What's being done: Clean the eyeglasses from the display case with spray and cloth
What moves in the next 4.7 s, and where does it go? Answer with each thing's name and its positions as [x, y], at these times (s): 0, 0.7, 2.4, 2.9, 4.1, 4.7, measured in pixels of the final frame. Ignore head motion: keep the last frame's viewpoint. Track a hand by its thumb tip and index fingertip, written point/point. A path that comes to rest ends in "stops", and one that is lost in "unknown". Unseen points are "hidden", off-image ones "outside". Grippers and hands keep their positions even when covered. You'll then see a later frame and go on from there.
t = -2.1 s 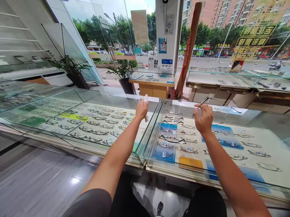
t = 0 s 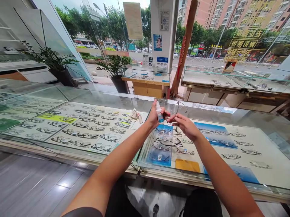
small white spray bottle: [159, 113] [158, 113] hidden [114, 106] [114, 110] [114, 110]
thin dark-framed eyeglasses: [172, 110] [172, 110] [178, 110] [183, 111] stops
beige cleaning cloth: [136, 116] [136, 116] [136, 116] [136, 116] [135, 117] [146, 108]
right hand: [174, 117]/[171, 121] [174, 117]/[171, 120] [180, 112]/[175, 114] [184, 110]/[181, 111] [183, 110]/[179, 112] [182, 111]/[178, 113]

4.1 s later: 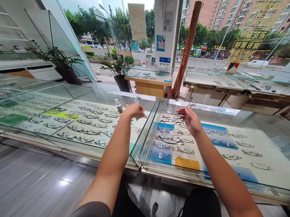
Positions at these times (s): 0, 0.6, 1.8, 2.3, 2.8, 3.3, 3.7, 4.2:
thin dark-framed eyeglasses: [184, 110] [183, 111] [178, 108] [177, 109] [177, 108] [174, 111] stops
beige cleaning cloth: [138, 115] [149, 105] [173, 110] [174, 111] [177, 109] [175, 109] stops
left hand: [141, 115]/[142, 114] [148, 92]/[145, 94] [174, 108]/[168, 108] [173, 106]/[170, 105] [177, 110]/[173, 115] [174, 106]/[173, 114] [177, 111]/[175, 112] [177, 114]/[175, 110]
right hand: [185, 109]/[181, 110] [183, 109]/[179, 111] [176, 114]/[171, 118] [174, 116]/[170, 122] [173, 117]/[170, 123] [173, 118]/[170, 125] [174, 118]/[171, 125] [174, 118]/[172, 122]

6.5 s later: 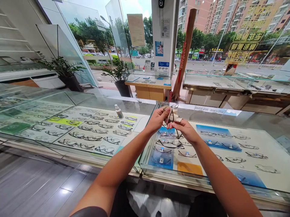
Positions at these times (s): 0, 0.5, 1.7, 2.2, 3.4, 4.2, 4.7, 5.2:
thin dark-framed eyeglasses: [172, 118] [179, 114] [178, 117] stops
beige cleaning cloth: [172, 115] [176, 119] [173, 122] stops
left hand: [170, 109]/[170, 117] [172, 110]/[173, 118] [178, 117]/[182, 117] [177, 117]/[182, 117] [176, 117]/[183, 116] [177, 117]/[183, 115] [178, 116]/[181, 116] [179, 118]/[183, 116]
right hand: [172, 124]/[170, 128] [186, 112]/[181, 115] [179, 115]/[174, 114] [180, 115]/[174, 114] stops

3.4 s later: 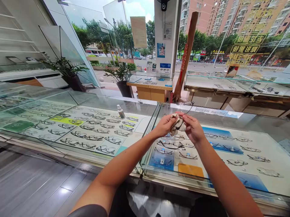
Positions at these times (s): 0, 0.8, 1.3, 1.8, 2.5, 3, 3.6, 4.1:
thin dark-framed eyeglasses: [181, 120] [180, 119] [179, 119] [179, 119] [193, 109] [192, 115] [177, 116] [178, 117]
beige cleaning cloth: [176, 122] [175, 123] [176, 122] [174, 122] [152, 119] [145, 127] [137, 127] [137, 127]
left hand: [179, 117]/[185, 117] [179, 117]/[185, 116] [180, 116]/[183, 117] [181, 119]/[185, 116] [156, 99]/[155, 107] [154, 120]/[153, 120] [181, 126]/[177, 105] [181, 123]/[179, 107]
right hand: [182, 116]/[178, 115] [182, 116]/[179, 115] [181, 116]/[177, 115] [181, 116]/[178, 115] [196, 110]/[192, 109] [194, 112]/[192, 115] [185, 121]/[185, 126] [186, 121]/[186, 126]

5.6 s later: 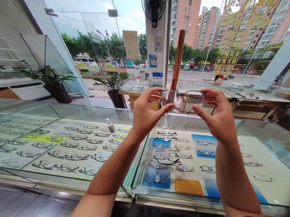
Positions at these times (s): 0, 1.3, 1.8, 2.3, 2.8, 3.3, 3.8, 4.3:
left hand: [175, 106]/[163, 91] [172, 103]/[162, 89] [173, 104]/[161, 89] [173, 103]/[161, 89] [172, 102]/[161, 89] [173, 103]/[162, 88] [170, 104]/[157, 84] [171, 105]/[157, 85]
right hand: [193, 106]/[200, 91] [195, 106]/[202, 91] [196, 105]/[200, 90] [196, 105]/[200, 91] [195, 105]/[201, 91] [194, 105]/[199, 91] [199, 103]/[202, 90] [205, 99]/[201, 94]

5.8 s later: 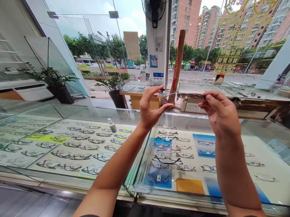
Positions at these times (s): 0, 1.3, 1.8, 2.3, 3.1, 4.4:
thin dark-framed eyeglasses: [182, 98] [177, 107] [181, 107] [180, 102] hidden hidden
left hand: [174, 105]/[164, 87] [180, 117]/[177, 96] [178, 111]/[173, 92] [185, 111]/[181, 113] [167, 172]/[166, 173] [172, 166]/[170, 165]
right hand: [207, 97]/[203, 95] [185, 110]/[184, 113] [185, 108]/[184, 109] [183, 108]/[179, 108] [190, 131]/[189, 130] [186, 132]/[186, 134]

